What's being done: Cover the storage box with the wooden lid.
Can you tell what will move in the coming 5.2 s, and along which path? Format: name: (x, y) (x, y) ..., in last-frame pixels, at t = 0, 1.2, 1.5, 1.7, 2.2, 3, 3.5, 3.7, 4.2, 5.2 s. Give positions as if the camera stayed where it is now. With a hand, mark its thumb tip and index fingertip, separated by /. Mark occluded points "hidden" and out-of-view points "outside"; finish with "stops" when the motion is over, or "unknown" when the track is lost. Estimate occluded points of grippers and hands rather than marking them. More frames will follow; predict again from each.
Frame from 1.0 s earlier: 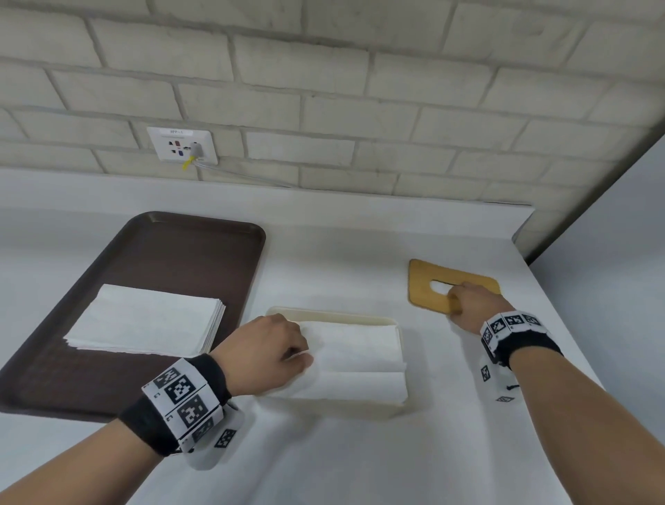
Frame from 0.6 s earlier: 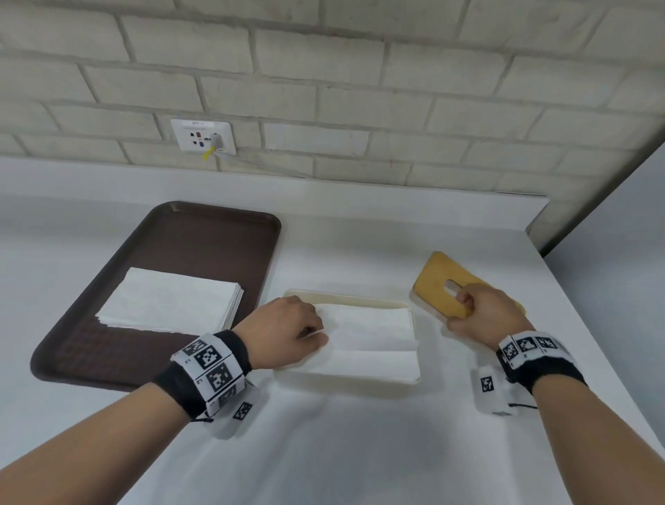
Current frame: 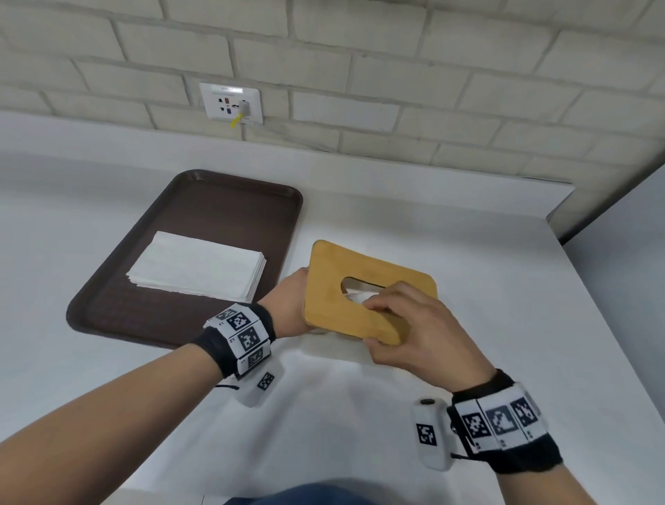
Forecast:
wooden lid with oval slot: (369, 293) (368, 289) (367, 297) (369, 301) (372, 301) (371, 307) stops
left hand: (323, 309)/(321, 307) (306, 288)/(312, 238) (328, 341)/(325, 240) (327, 346)/(324, 246) (324, 349)/(329, 250) (324, 352)/(331, 262) (346, 326)/(340, 255) (351, 302)/(343, 289) (344, 280)/(340, 284) (363, 299)/(355, 294)
right hand: (366, 345)/(364, 312) (375, 288)/(379, 294) (370, 291)/(372, 298) (370, 291)/(373, 299) (372, 292)/(373, 297) (369, 295)/(369, 301) (371, 296)/(373, 298) (372, 292)/(376, 295) (371, 301)/(380, 302) (394, 316)/(403, 311)

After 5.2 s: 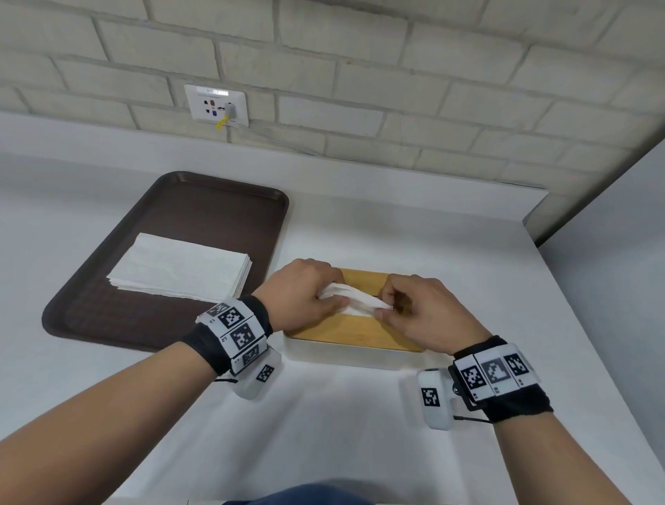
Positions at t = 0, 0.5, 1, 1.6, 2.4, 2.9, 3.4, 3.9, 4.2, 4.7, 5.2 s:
wooden lid with oval slot: (356, 309) (356, 309) (356, 309) (356, 309) (356, 309) (356, 309) (356, 309) (356, 305) (359, 307) (390, 240) (395, 204)
white storage box: (355, 324) (355, 324) (355, 324) (355, 324) (355, 324) (355, 324) (355, 324) (353, 321) (357, 318) (386, 256) (390, 223)
white tissue sheet: (354, 300) (358, 298) (361, 298) (362, 297) (359, 298) (358, 297) (360, 299) (357, 299) (361, 301) (390, 230) (396, 197)
left hand: (348, 299)/(340, 294) (345, 290)/(339, 285) (348, 297)/(330, 303) (342, 292)/(319, 299) (339, 285)/(329, 282) (338, 280)/(323, 276) (349, 285)/(335, 277) (321, 351)/(298, 259) (322, 352)/(303, 261) (361, 267)/(341, 204) (372, 231)/(333, 171)
right hand: (379, 315)/(387, 310) (382, 310)/(391, 303) (378, 314)/(384, 305) (382, 301)/(398, 314) (386, 301)/(388, 289) (385, 294)/(390, 293) (377, 296)/(382, 280) (382, 361)/(421, 273) (385, 358)/(422, 280) (412, 268)/(439, 220) (416, 242)/(453, 196)

